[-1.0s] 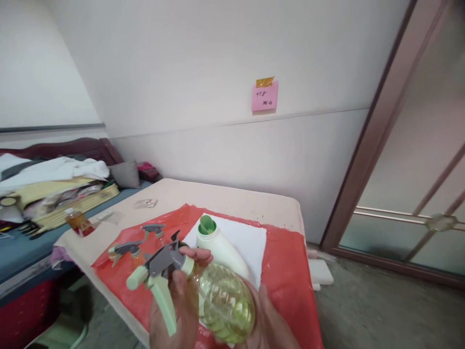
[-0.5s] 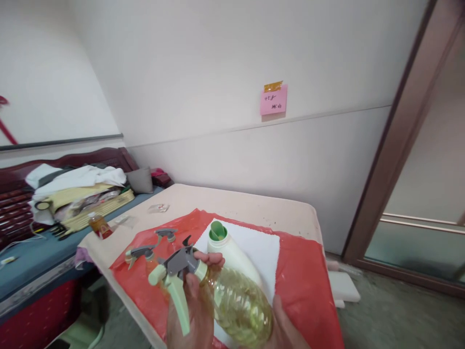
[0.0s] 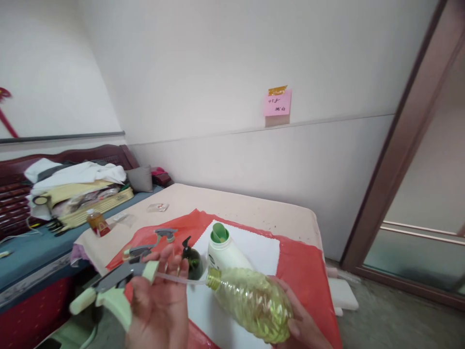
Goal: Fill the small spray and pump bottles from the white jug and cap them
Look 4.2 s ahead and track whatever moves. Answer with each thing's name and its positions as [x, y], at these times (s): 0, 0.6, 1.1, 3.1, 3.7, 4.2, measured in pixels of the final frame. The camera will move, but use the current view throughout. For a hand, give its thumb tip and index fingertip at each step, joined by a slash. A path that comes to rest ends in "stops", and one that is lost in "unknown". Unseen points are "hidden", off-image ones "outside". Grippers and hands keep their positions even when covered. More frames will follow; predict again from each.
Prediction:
yellow translucent spray bottle: [257, 284] [271, 259] [255, 242] hidden [265, 284] [259, 289]
green and grey trigger spray head: [116, 286] [169, 266] [168, 262] [134, 270] [171, 277] [197, 277]
left hand: [134, 278]/[156, 258] [178, 255]/[177, 250] [172, 255]/[176, 250] [153, 257]/[165, 259] [191, 265]/[195, 255] [214, 267]/[214, 253]

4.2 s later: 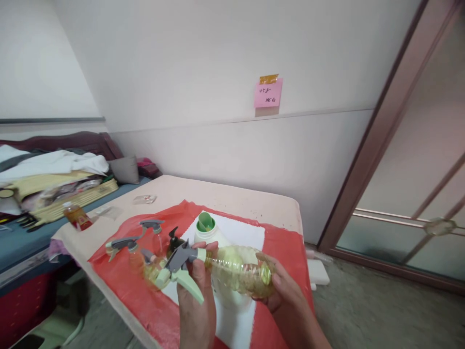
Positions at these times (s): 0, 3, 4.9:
yellow translucent spray bottle: [242, 272] [288, 254] [273, 262]
green and grey trigger spray head: [180, 266] [305, 228] [286, 246]
left hand: [197, 255]/[198, 241] [191, 249]/[187, 245] [183, 247]/[182, 245]
right hand: [271, 270]/[256, 254] [276, 262]/[286, 241] [290, 263]/[296, 253]

